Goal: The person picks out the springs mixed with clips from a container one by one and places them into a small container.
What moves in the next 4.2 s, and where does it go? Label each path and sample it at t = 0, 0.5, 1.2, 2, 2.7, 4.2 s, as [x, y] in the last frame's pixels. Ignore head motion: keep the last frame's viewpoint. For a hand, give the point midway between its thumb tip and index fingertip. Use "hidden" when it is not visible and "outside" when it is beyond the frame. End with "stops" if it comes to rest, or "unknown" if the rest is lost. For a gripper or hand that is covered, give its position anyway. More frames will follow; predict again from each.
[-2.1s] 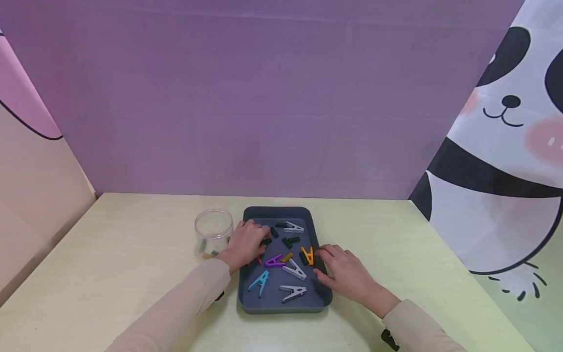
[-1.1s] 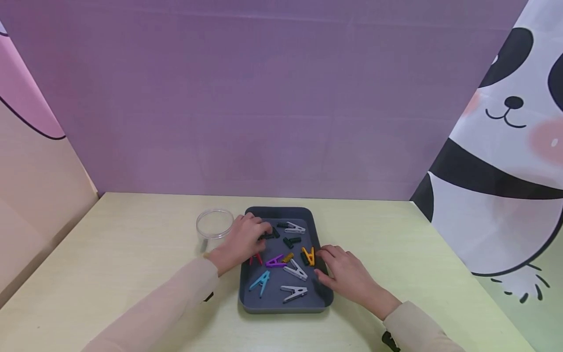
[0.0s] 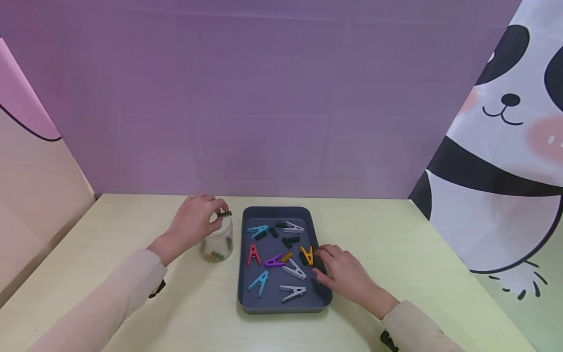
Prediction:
short black spring: [224, 214] [215, 219] [219, 232] [225, 247] hidden hidden
left hand: [237, 214] [227, 218] [229, 218] [240, 217] [266, 226] [278, 236]

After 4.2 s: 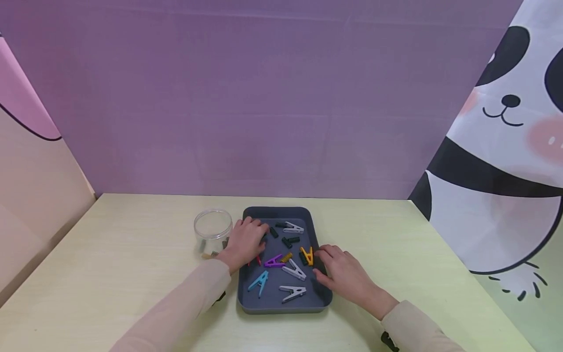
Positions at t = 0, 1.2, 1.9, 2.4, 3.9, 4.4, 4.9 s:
short black spring: [263, 237] [263, 237] [264, 239] [265, 240] [239, 218] [222, 217] [216, 221]
left hand: [278, 236] [277, 236] [278, 238] [278, 239] [255, 218] [236, 217] [231, 219]

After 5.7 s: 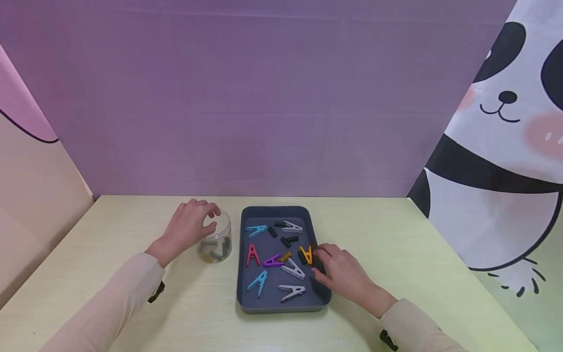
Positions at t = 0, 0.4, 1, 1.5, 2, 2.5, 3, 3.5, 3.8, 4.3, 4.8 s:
short mustard-yellow spring: [285, 257] [285, 257] [285, 257] [285, 257] [285, 257] [285, 257] [285, 257] [287, 256] [287, 256] [284, 254] [277, 246]
left hand: [230, 218] [236, 217] [260, 225] [280, 241] [291, 249] [298, 252] [300, 253] [299, 256] [299, 256] [299, 254] [290, 246]

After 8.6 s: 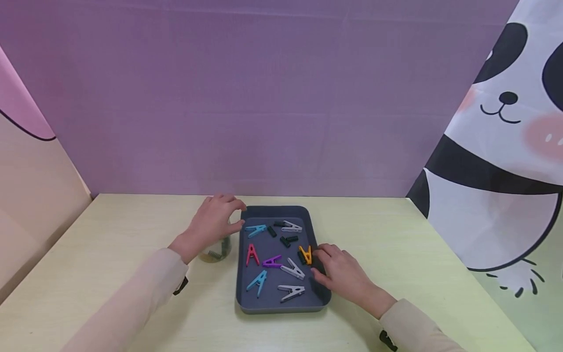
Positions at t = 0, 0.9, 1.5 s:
left hand: [256, 216] [280, 230] [286, 228]

